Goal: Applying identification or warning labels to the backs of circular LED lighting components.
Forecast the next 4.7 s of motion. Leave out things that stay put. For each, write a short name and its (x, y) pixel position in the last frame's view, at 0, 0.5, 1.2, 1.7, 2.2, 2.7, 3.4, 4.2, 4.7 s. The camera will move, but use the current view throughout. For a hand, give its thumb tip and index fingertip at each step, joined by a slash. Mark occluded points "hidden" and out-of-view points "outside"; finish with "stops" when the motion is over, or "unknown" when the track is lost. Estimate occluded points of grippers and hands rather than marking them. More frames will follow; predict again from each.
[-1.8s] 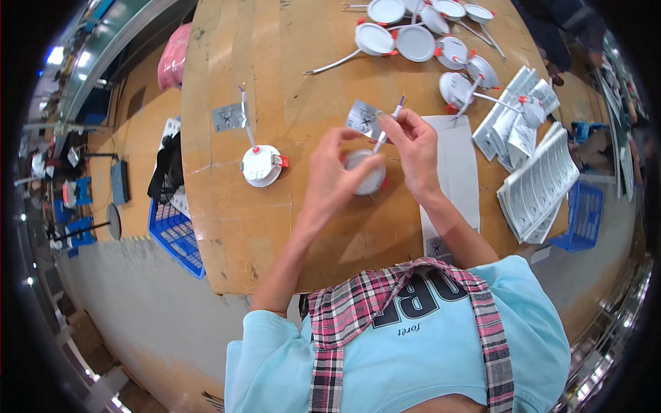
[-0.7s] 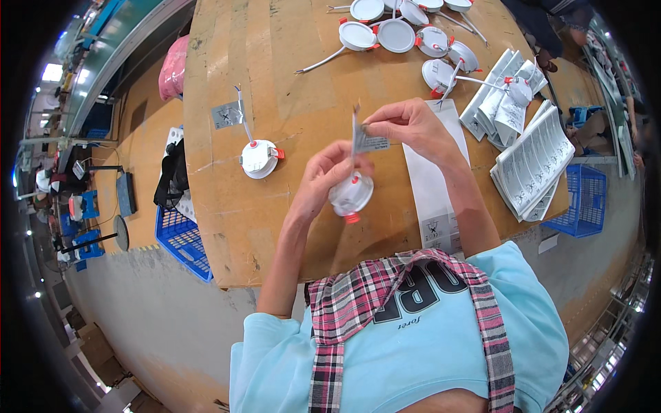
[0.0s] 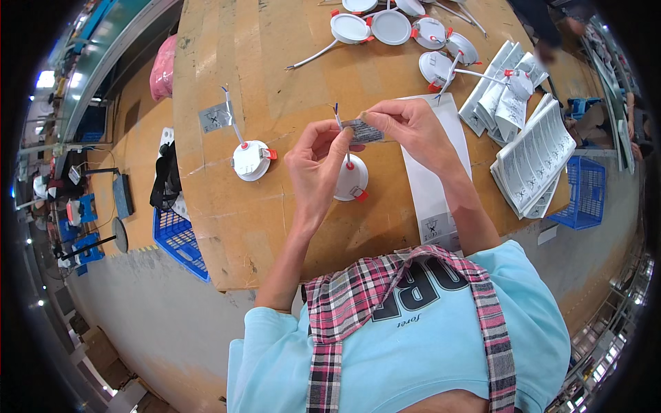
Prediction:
white round LED downlight with red clips: (349, 179) (345, 181) (352, 171) (360, 182) (350, 176) (354, 153) (333, 159) (349, 181) (354, 190)
left hand: (346, 132)/(346, 128) (337, 127)/(342, 126) (335, 121)/(338, 125) (340, 122)/(345, 130) (315, 118)/(324, 125) (349, 146)/(350, 135) (335, 136)/(315, 117) (338, 140)/(338, 138) (341, 151)/(332, 149)
right hand: (369, 118)/(363, 120) (366, 120)/(359, 123) (369, 125)/(360, 120) (368, 127)/(358, 126) (364, 113)/(354, 117) (371, 103)/(369, 94) (349, 125)/(348, 119) (346, 148)/(350, 144) (347, 151)/(350, 149)

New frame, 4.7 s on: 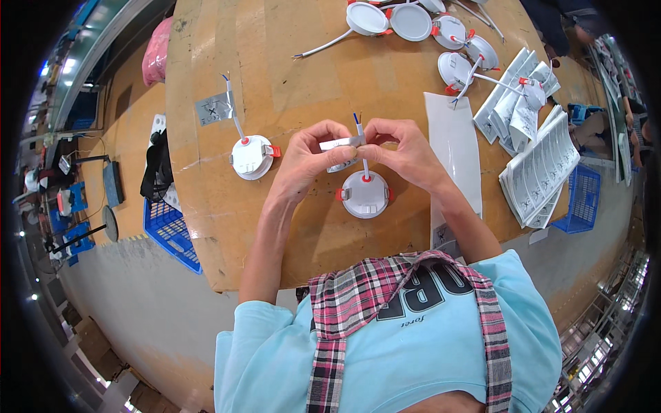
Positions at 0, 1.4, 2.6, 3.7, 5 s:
white round LED downlight with red clips: (365, 194) (358, 200) (351, 201) (319, 174) (348, 192)
left hand: (354, 152)/(343, 149) (346, 160)/(332, 153) (346, 167)/(337, 158) (333, 231)/(324, 223) (344, 164)/(343, 150)
right hand: (359, 152)/(362, 150) (358, 158)/(363, 157) (357, 163)/(362, 160) (355, 213)/(341, 200) (366, 123)/(354, 109)

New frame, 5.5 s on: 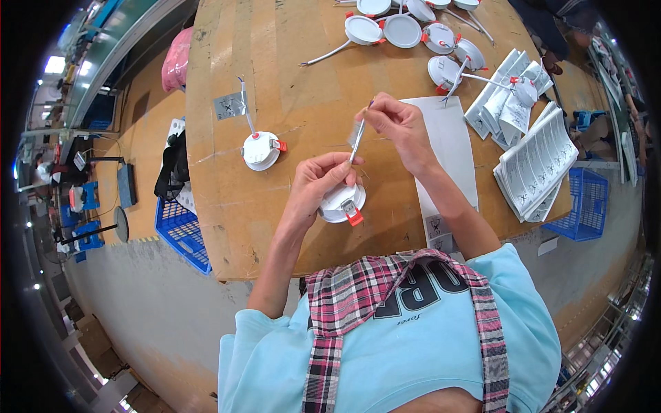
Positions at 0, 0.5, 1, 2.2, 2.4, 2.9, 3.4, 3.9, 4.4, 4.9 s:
white round LED downlight with red clips: (342, 199) (346, 200) (257, 116) stops
white round LED downlight with red clips: (261, 151) (261, 151) (261, 151) (261, 151) (247, 154) stops
white round LED downlight with red clips: (470, 54) (470, 54) (470, 54) (470, 54) (470, 54) (470, 54) (470, 54) (450, 83) (369, 153) (351, 132)
left hand: (349, 163)/(360, 163) (349, 158)/(360, 158) (297, 118)/(282, 104) (230, 120)/(225, 120) (239, 115)/(243, 117) (222, 133)/(220, 128) (400, 185)/(417, 167) (365, 152)/(367, 124) (366, 162)/(371, 133) (343, 145)/(336, 120)
right hand: (363, 122)/(360, 115) (370, 109)/(367, 102) (430, 90)/(421, 83) (449, 85)/(433, 74) (396, 103)/(383, 100) (456, 101)/(443, 95) (459, 78)/(452, 71) (479, 47)/(469, 46) (380, 94)/(376, 111) (460, 182)/(458, 173)

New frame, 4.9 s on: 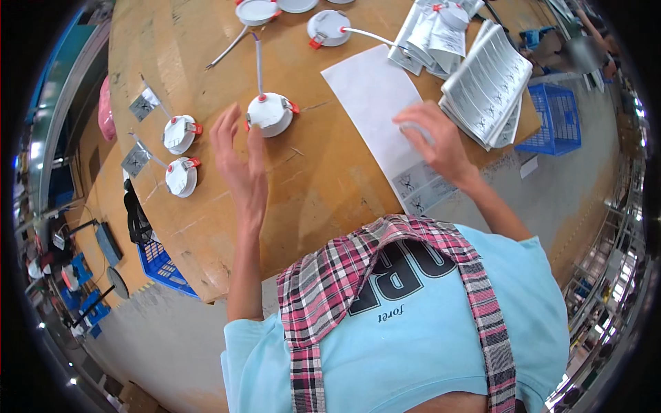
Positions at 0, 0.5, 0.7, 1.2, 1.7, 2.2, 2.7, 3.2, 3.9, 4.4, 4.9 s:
white label backing sheet: (384, 122) (363, 117) (367, 119) (371, 117) (372, 119) (379, 120) (377, 119) (382, 117) (377, 119) (387, 123) (383, 128)
silver printed warning label: (416, 179) (416, 179) (362, 164) (367, 171) (367, 171) (370, 169) (369, 168) (374, 170) (383, 168) (511, 92) (335, 130)
left hand: (264, 133)/(249, 110) (340, 156)/(339, 148) (338, 152)/(347, 159) (343, 153)/(353, 171) (341, 154)/(349, 173) (344, 150)/(354, 175) (347, 150)/(355, 173) (354, 151)/(359, 176) (343, 151)/(345, 171) (369, 155)/(349, 158) (344, 140)/(341, 129)
right hand: (404, 129)/(399, 120) (362, 139)/(358, 132) (364, 159)/(363, 149) (362, 165)/(366, 154) (365, 165)/(371, 156) (367, 163)/(375, 157) (368, 161)/(376, 155) (373, 163)/(377, 156) (382, 165)/(386, 160) (505, 91)/(503, 89) (349, 132)/(343, 85)

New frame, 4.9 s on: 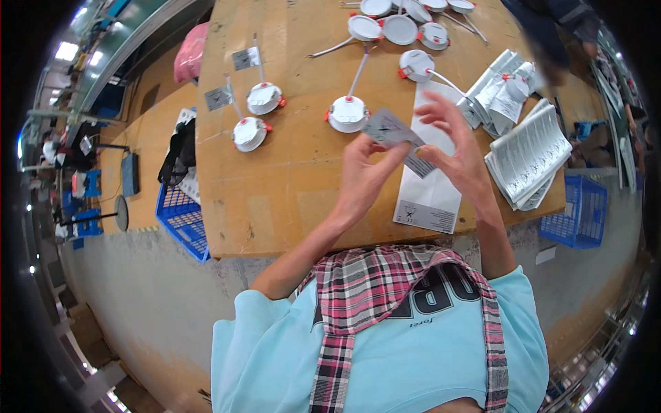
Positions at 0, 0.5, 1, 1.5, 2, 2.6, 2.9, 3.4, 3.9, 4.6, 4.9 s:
white round LED downlight with red clips: (348, 114) (351, 119) (359, 151) (359, 151) (359, 151) (359, 151) (359, 151) (357, 155) stops
silver printed warning label: (401, 141) (420, 119) (400, 161) (365, 135) (361, 117) (361, 117) (362, 113) (360, 112) (363, 113) (365, 115) (359, 117)
left hand: (407, 149)/(406, 142) (358, 120)/(343, 99) (308, 123)/(345, 116) (354, 135)/(351, 125) (349, 114)/(350, 108) (348, 114)/(348, 110) (350, 112)/(350, 106) (352, 111)/(354, 106) (357, 110)/(360, 108) (371, 137)/(344, 119) (366, 130)/(366, 128)
right hand: (414, 143)/(420, 108) (415, 115)/(419, 112) (402, 182)/(397, 166) (380, 132)/(384, 127) (375, 115)/(380, 113) (374, 113)/(379, 110) (375, 111)/(380, 109) (380, 112)/(383, 100) (364, 102)/(375, 106) (369, 98)/(374, 114) (362, 103)/(368, 114)

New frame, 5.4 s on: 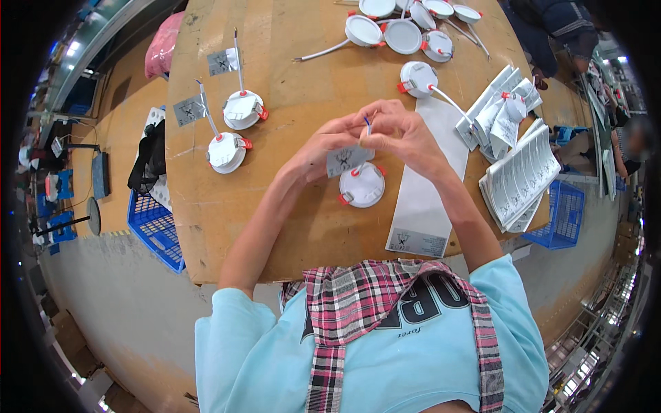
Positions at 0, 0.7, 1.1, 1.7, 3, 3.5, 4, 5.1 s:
white round LED downlight with red clips: (362, 185) (364, 182) (364, 182) (363, 182) (362, 173) (364, 171) stops
silver printed warning label: (349, 159) (354, 148) (361, 141) (361, 135) (362, 124) stops
left hand: (359, 143)/(373, 124) (354, 127)/(359, 130) (355, 126)/(356, 131) (354, 114)/(354, 110) (347, 115)/(354, 116) (347, 110)/(357, 114) (340, 105)/(355, 108) (348, 113)/(354, 114)
right hand: (363, 143)/(368, 142) (370, 147)/(374, 138) (376, 136)/(381, 133) (377, 132)/(380, 129) (381, 120)/(380, 118) stops

